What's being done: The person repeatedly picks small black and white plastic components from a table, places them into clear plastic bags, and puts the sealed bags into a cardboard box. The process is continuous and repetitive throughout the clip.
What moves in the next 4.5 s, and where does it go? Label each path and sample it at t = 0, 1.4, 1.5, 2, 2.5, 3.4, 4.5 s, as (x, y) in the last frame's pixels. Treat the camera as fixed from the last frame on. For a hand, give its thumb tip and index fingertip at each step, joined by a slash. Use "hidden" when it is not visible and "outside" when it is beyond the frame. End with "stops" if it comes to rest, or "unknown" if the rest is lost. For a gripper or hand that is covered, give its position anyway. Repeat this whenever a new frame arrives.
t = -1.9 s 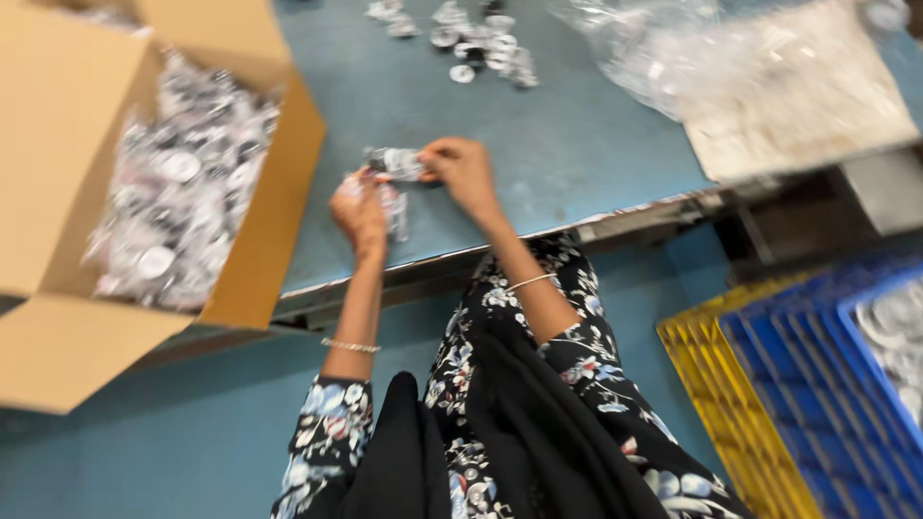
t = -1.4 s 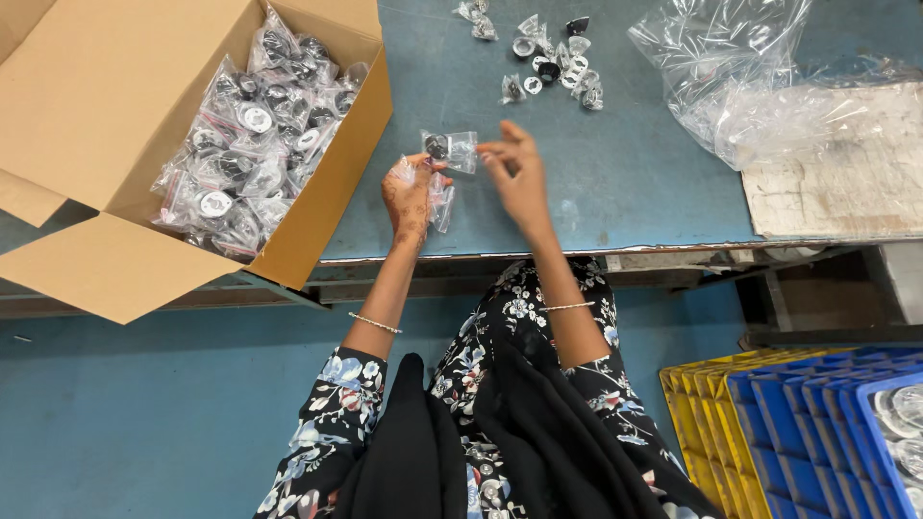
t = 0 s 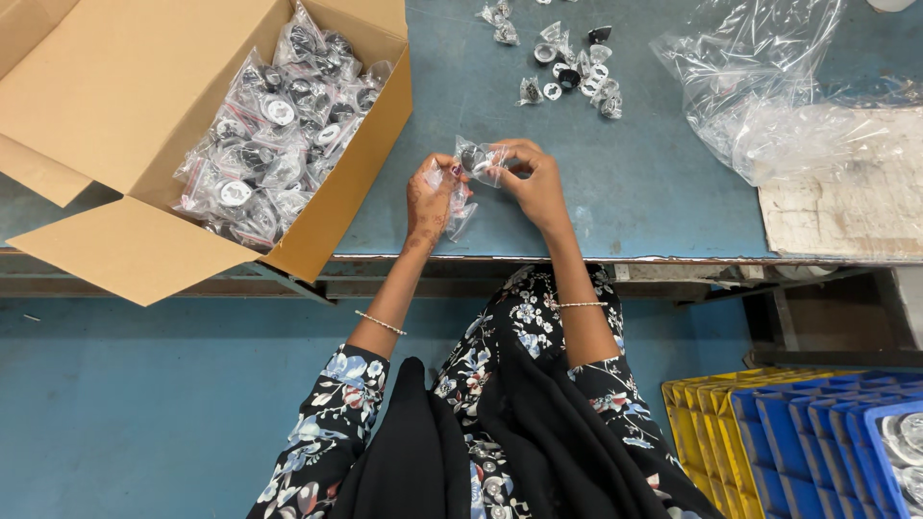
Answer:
bunch of empty clear bags: (453, 206) (451, 204) (453, 204) (452, 199) (443, 195) (424, 195) (453, 199)
small clear zip bag: (482, 161) (468, 163) (469, 164) (460, 154) (445, 155) hidden hidden
black plastic cap: (472, 156) (489, 167) (490, 167) (519, 146) (505, 94) stops
left hand: (457, 163)/(460, 168) (450, 162)/(454, 166) (451, 162)/(456, 167) (438, 154)/(444, 159) (421, 157)/(428, 161) (425, 172)/(419, 163) (471, 167)/(468, 163)
right hand: (490, 171)/(491, 159) (492, 178)/(496, 174) (496, 176)/(497, 173) (525, 144)/(521, 144) (476, 183)/(476, 149) (289, 58)/(272, 17) (494, 165)/(502, 151)

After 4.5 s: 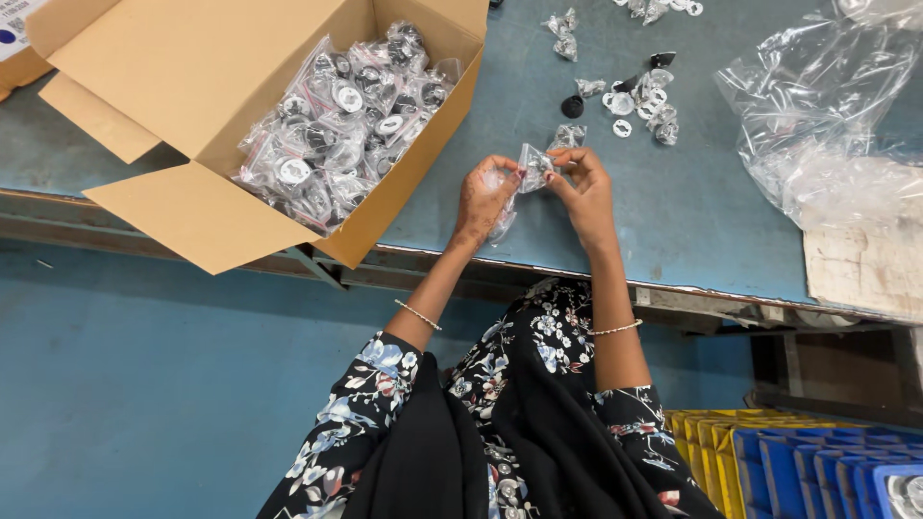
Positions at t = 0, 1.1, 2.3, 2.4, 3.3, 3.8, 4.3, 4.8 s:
right hand: (548, 177)/(558, 165) (541, 178)/(529, 182) (545, 179)/(535, 179) (548, 177)/(538, 177) (536, 182)/(524, 176) (537, 186)/(526, 174) (526, 191)/(523, 180) (532, 190)/(524, 187)

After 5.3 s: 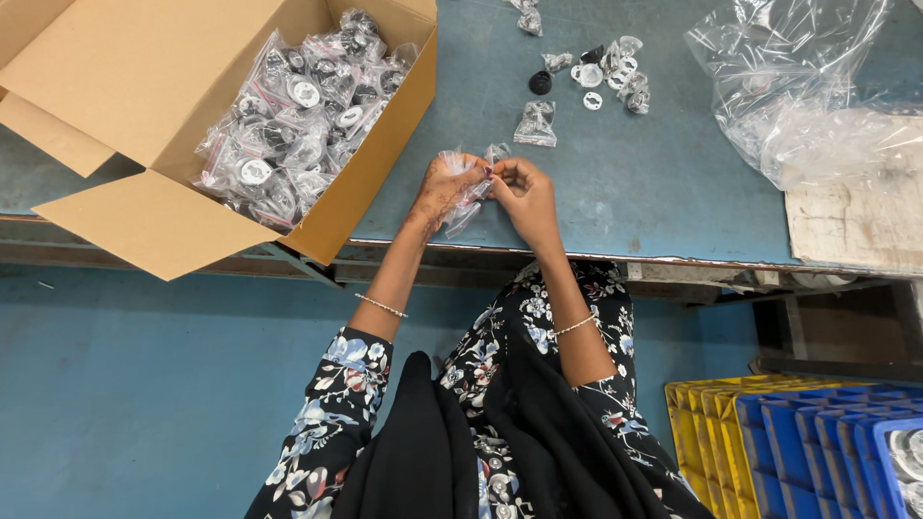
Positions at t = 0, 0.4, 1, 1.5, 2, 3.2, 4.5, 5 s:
bunch of empty clear bags: (460, 195) (467, 197) (468, 192) (473, 188) (453, 199) (459, 189) (437, 122) (444, 135)
small clear zip bag: (495, 159) (495, 162) (494, 160) (484, 156) (496, 164) (474, 140) (463, 114) (461, 121)
left hand: (485, 170)/(487, 174) (486, 171)/(486, 177) (483, 172)/(471, 172) (489, 184)/(480, 175) (474, 165)/(474, 168) (473, 155)/(463, 146) (451, 88)/(449, 87) (451, 90)/(446, 89)
right hand: (493, 178)/(493, 173) (497, 178)/(495, 180) (508, 172)/(508, 165) (495, 172)/(493, 162) (506, 179)/(499, 170) (481, 154)/(488, 133) (483, 122)/(483, 113) (484, 123)/(470, 118)

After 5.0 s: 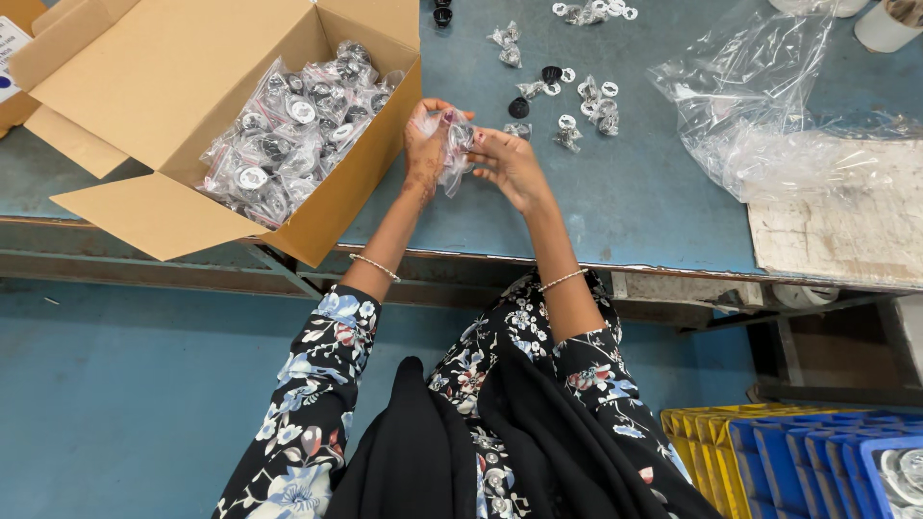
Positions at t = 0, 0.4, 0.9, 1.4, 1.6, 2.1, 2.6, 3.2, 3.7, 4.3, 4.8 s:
bunch of empty clear bags: (444, 150) (450, 162) (446, 171) (449, 188) (450, 180) (449, 177) (449, 177) (454, 178) (469, 184) (486, 190) (480, 226)
small clear zip bag: (460, 137) (465, 148) (460, 150) (461, 161) (457, 152) (448, 145) (447, 147) hidden hidden hidden hidden
small clear zip bag: (518, 133) (518, 133) (518, 133) (518, 133) (518, 133) (518, 133) (518, 133) (518, 133) (529, 147) (518, 146) (517, 182)
black plastic cap: hidden hidden hidden hidden hidden (491, 156) (516, 94) (546, 24) hidden hidden hidden
left hand: (452, 109)/(447, 108) (443, 153)/(442, 133) (441, 143)/(435, 137) (458, 149)/(458, 162) (449, 144)/(451, 152) (429, 137)/(441, 156) (428, 137)/(436, 161) (451, 154)/(451, 140) (521, 177)/(519, 149) (505, 160)/(495, 161) (504, 201)/(496, 194)
right hand: (481, 138)/(469, 134) (474, 152)/(479, 143) (473, 150)/(472, 143) (472, 161)/(475, 149) (464, 152)/(470, 142) (506, 156)/(508, 143) (466, 155)/(466, 140) (539, 109)/(550, 85) (546, 175)/(545, 149) (560, 170)/(556, 148) (517, 186)/(519, 170)

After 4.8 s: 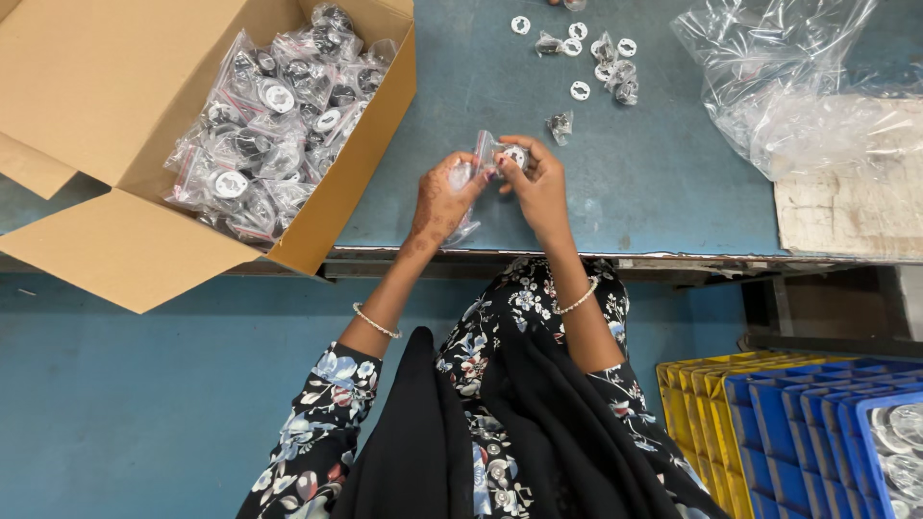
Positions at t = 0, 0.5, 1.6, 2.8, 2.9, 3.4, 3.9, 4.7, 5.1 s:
bunch of empty clear bags: (461, 202) (438, 213) (431, 210) (429, 207) (429, 206) (429, 208) (425, 196) (473, 183) (467, 170)
small clear zip bag: (500, 156) (495, 171) (457, 170) (454, 167) (454, 167) (452, 167) (451, 154) (492, 140) (487, 129)
bunch of tiny parts packets: (623, 84) (623, 84) (594, 51) (548, 116) (548, 114) outside outside stops
group of white slotted discs: (600, 52) (600, 52) (600, 52) (600, 52) (600, 52) (600, 52) (600, 52) (586, 46) outside
left hand: (487, 175)/(478, 166) (470, 184)/(471, 183) (456, 189)/(452, 186) (453, 186)/(450, 184) (453, 186)/(450, 184) (448, 187)/(446, 184) (445, 176)/(443, 172) (492, 161)/(491, 157) (486, 158)/(483, 152)
right hand: (500, 158)/(502, 140) (500, 169)/(495, 154) (583, 58)/(604, 44) (537, 131)/(540, 107) (537, 127)/(540, 104) outside outside (544, 82)/(595, 35) outside

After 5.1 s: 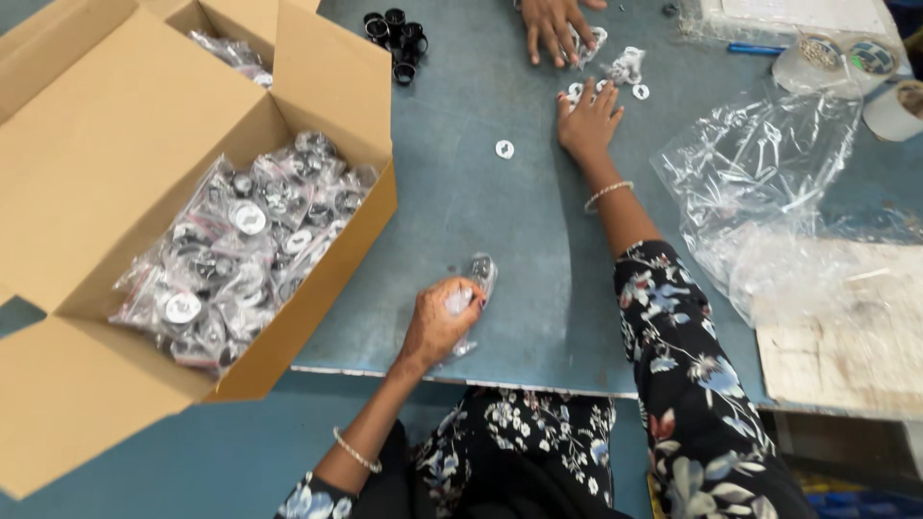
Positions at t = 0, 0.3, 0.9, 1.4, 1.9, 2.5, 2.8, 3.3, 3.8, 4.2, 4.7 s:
bunch of empty clear bags: (460, 314) (459, 316) (463, 321) (472, 340) (481, 343) (479, 340) (471, 337) (473, 344) (471, 343) (469, 340) (480, 344)
small clear zip bag: (482, 274) (483, 273) (486, 282) (492, 300) (506, 306) (505, 301) (506, 300) (508, 302) (510, 301) (515, 303) (518, 308)
white slotted disc: (505, 148) (505, 148) (577, 91) hidden hidden hidden hidden hidden hidden hidden hidden
group of white slotted discs: (591, 91) (614, 56) (607, 84) hidden hidden hidden hidden hidden hidden hidden hidden
left hand: (480, 303)/(476, 296) (481, 302)/(477, 297) (485, 306)/(483, 300) (499, 321)/(498, 313) (508, 330)/(502, 321) (505, 321)/(503, 314) (503, 317)/(503, 313) (507, 323)/(503, 319) (509, 323)/(504, 320) (503, 318)/(501, 317) (505, 332)/(502, 322)
right hand: (562, 96)/(594, 76) (590, 63)/(606, 51) (547, 134)/(561, 104) (511, 324)/(511, 305) (519, 321)/(511, 319) (521, 322)/(510, 319) (525, 325)/(516, 317) (519, 320)/(510, 320) (520, 322)/(512, 319) (524, 320)/(515, 318) (520, 323)/(518, 329)

